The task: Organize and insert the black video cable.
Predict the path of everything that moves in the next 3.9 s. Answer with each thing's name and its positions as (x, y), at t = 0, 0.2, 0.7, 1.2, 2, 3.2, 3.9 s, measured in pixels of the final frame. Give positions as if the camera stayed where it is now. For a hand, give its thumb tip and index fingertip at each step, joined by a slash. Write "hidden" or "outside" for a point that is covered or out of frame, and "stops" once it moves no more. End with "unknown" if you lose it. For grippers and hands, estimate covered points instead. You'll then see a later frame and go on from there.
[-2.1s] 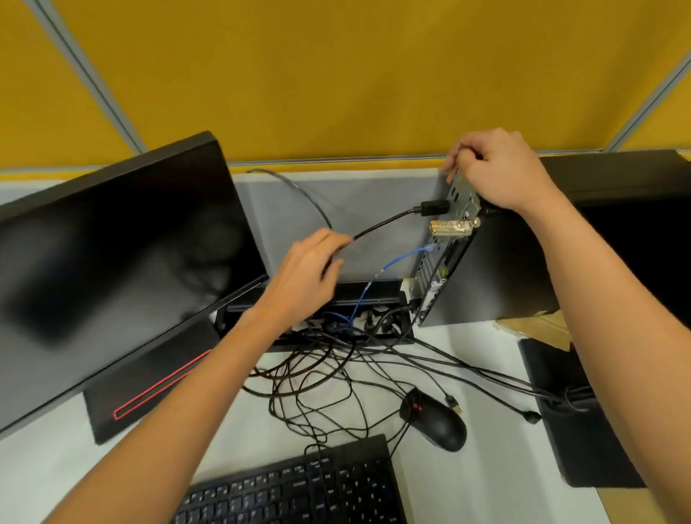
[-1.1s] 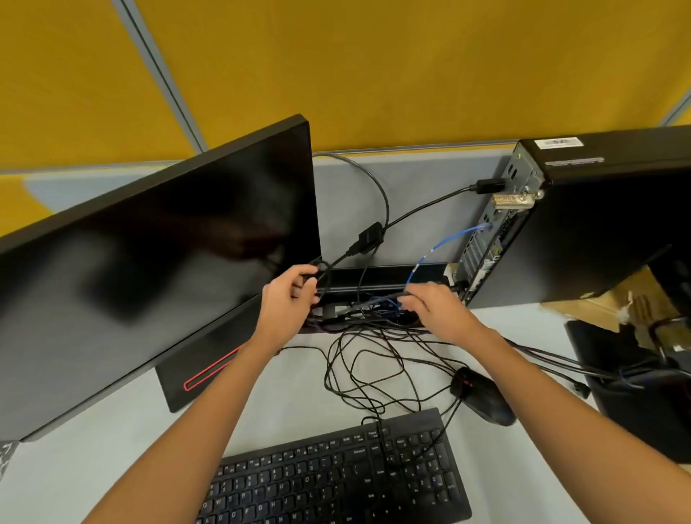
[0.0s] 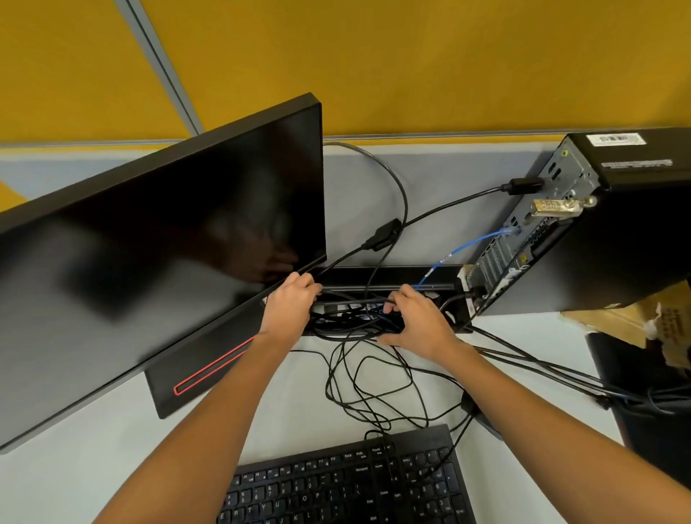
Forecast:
black video cable with adapter: (354, 299) (347, 304) (367, 270) (353, 282) (352, 293) (328, 284) (342, 283)
left hand: (294, 312)/(313, 293) (301, 308)/(322, 290) (359, 279)/(357, 278) (313, 305)/(331, 292) (318, 318)/(329, 287) (330, 317)/(331, 307) (314, 309)/(331, 292)
right hand: (376, 338)/(385, 310) (373, 314)/(375, 309) (385, 291)/(389, 292) (382, 299)/(382, 296) (382, 309)/(380, 305) (353, 302)/(346, 295) (379, 322)/(356, 291)

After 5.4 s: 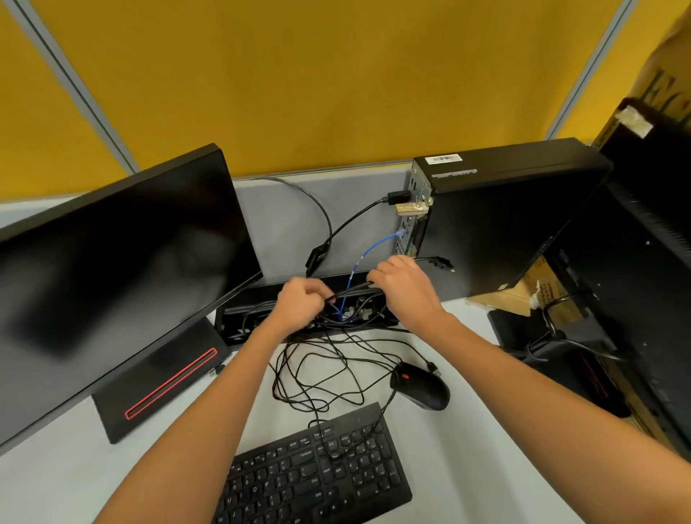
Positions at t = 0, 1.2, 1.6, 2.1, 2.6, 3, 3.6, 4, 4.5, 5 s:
thick black video cable: (351, 288) (326, 223) (349, 206) (355, 155) (318, 195) (326, 192) (390, 146) (349, 218) (341, 200) (308, 224)
left hand: (323, 301)/(337, 301) (341, 206)/(356, 218) (375, 188)/(378, 185) (370, 187)/(379, 190) (381, 184)/(391, 186) (393, 176)/(391, 186) (402, 177)/(394, 185) (404, 179)/(404, 179) (350, 241)/(351, 236) (329, 284)/(326, 285)
right hand: (401, 301)/(378, 293) (394, 178)/(377, 192) (403, 158)/(384, 171) (418, 149)/(394, 159) (426, 143)/(399, 147) (425, 144)/(402, 151) (419, 150)/(409, 158) (423, 147)/(414, 160) (426, 149)/(412, 163) (331, 234)/(321, 239)

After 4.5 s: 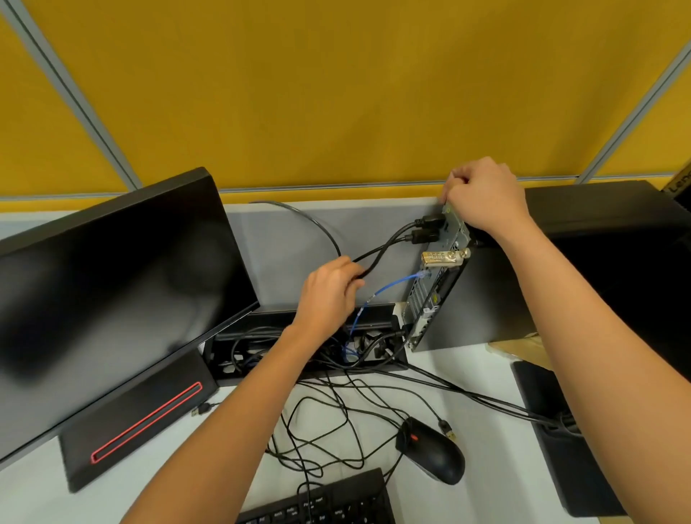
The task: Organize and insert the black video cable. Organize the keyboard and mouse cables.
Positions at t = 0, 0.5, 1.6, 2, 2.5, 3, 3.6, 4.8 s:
thick black video cable: (361, 274) (337, 307) (351, 310) (351, 323) (348, 308) (340, 307) stops
black mouse with red wheel: (431, 451) (431, 451) (431, 451) (431, 451) (431, 451) (433, 458) hidden (483, 471)
thin black keyboard cable: (304, 443) (304, 443) (304, 443) (304, 443) (304, 443) (326, 423) (323, 341) (292, 324)
thin black mouse cable: (376, 405) (376, 405) (376, 405) (376, 405) (376, 405) (373, 400) (378, 419) (388, 427)
left hand: (362, 280)/(364, 273) (334, 324)/(331, 328) (272, 344)/(275, 337) (257, 354)/(263, 347) (279, 366)/(267, 351) (351, 409)/(352, 410) (334, 333)/(339, 325) (250, 321)/(263, 310)
right hand: (463, 182)/(443, 196) (341, 279)/(329, 284) (316, 341)/(319, 339) (322, 358)/(322, 344) (341, 409)/(350, 398) (391, 414)/(380, 380) (407, 383)/(386, 355) (476, 437)/(471, 427)

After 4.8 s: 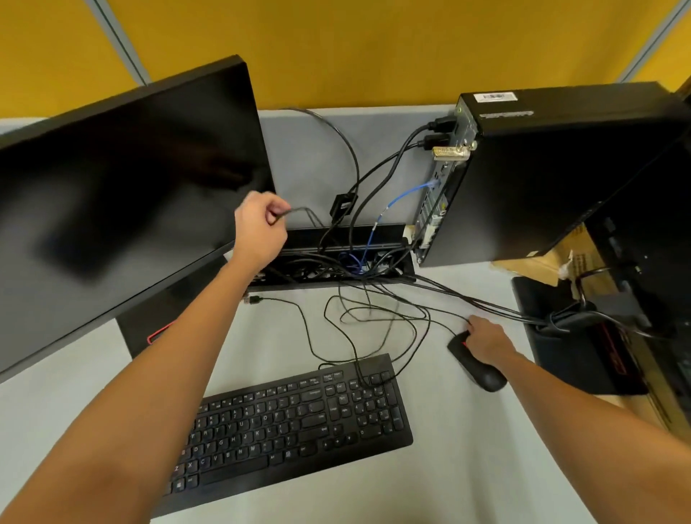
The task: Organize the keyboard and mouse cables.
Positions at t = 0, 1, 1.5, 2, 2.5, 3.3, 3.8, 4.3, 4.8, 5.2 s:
black keyboard: (275, 427) (275, 427) (280, 424) (280, 427) (276, 435) (268, 408) (263, 391) (257, 397) stops
black mouse with red wheel: (477, 362) (448, 378) stops
thin black keyboard cable: (313, 227) (329, 314) (327, 336) (358, 329) (358, 329) (358, 329) (356, 313) (373, 268) (380, 246) (349, 237)
thin black mouse cable: (399, 316) (399, 316) (401, 312) (409, 323) (416, 324) (391, 309) (410, 311) (406, 306) (415, 293) (417, 257)
left hand: (277, 221)/(288, 212) (303, 279)/(303, 268) (320, 381)/(294, 331) (325, 392)/(322, 352) (355, 462)/(347, 352) (337, 439)/(356, 350) (336, 424)/(361, 344) (397, 313)/(394, 297) (383, 248)/(386, 249) (345, 208)/(352, 219)
right hand: (473, 335)/(469, 330) (368, 351)/(365, 324) (414, 289)/(412, 294) (413, 328)/(417, 319) (440, 338)/(426, 322) (399, 309)/(397, 283) (353, 334)/(354, 321) (364, 266)/(360, 257) (382, 255)/(379, 244) (411, 240)/(415, 245)

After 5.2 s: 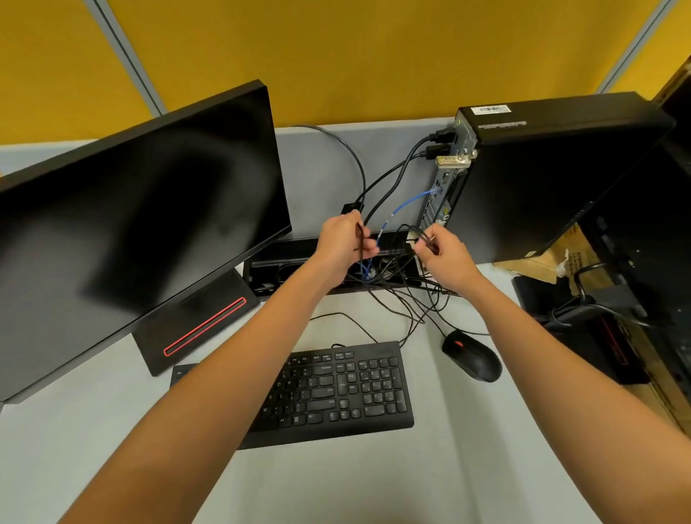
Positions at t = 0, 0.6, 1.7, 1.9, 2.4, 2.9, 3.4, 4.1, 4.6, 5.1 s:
thin black keyboard cable: (362, 243) (311, 187) (291, 211) (299, 184) (334, 172) (351, 230) (376, 189) (335, 107) (335, 195) (403, 186)
thin black mouse cable: (426, 259) (449, 274) (456, 275) (436, 300) (422, 308) (433, 316) stops
left hand: (357, 216)/(365, 226) (315, 167)/(326, 157) (277, 186)/(285, 179) (297, 152)/(292, 131) (335, 162)/(346, 92) (318, 234)/(334, 230) (362, 215)/(364, 239) (321, 41)/(314, 82) (347, 212)/(324, 230) (291, 319)/(311, 309)
right hand: (418, 244)/(423, 249) (457, 260)/(472, 269) (520, 217)/(507, 237) (457, 274)/(463, 279) (380, 271)/(370, 280) (397, 205)/(381, 209) (411, 130)/(389, 135) (371, 321)/(351, 301) (365, 197)/(337, 186) (385, 91)/(376, 116)

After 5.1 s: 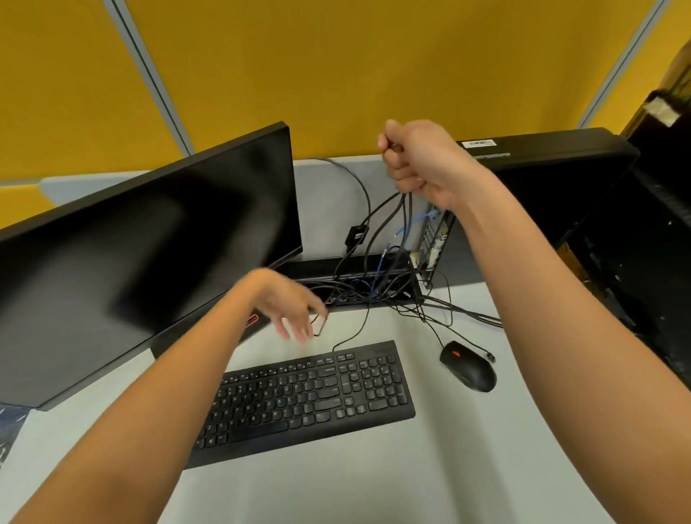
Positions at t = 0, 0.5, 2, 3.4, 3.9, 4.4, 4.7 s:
thin black keyboard cable: (405, 205) (385, 145) (328, 172) (303, 111) (351, 184) (357, 213) (351, 220)
left hand: (305, 328)/(322, 321) (374, 165)/(352, 191) (365, 131)/(333, 149) outside/(300, 44) (348, 220)/(344, 204) (320, 244)/(316, 255) (343, 222)/(339, 245)
right hand: (388, 130)/(381, 149) (408, 145)/(437, 155) (330, 209)/(318, 198) (333, 272)/(333, 282) (381, 207)/(374, 147) (455, 205)/(457, 218) (378, 262)/(376, 202)

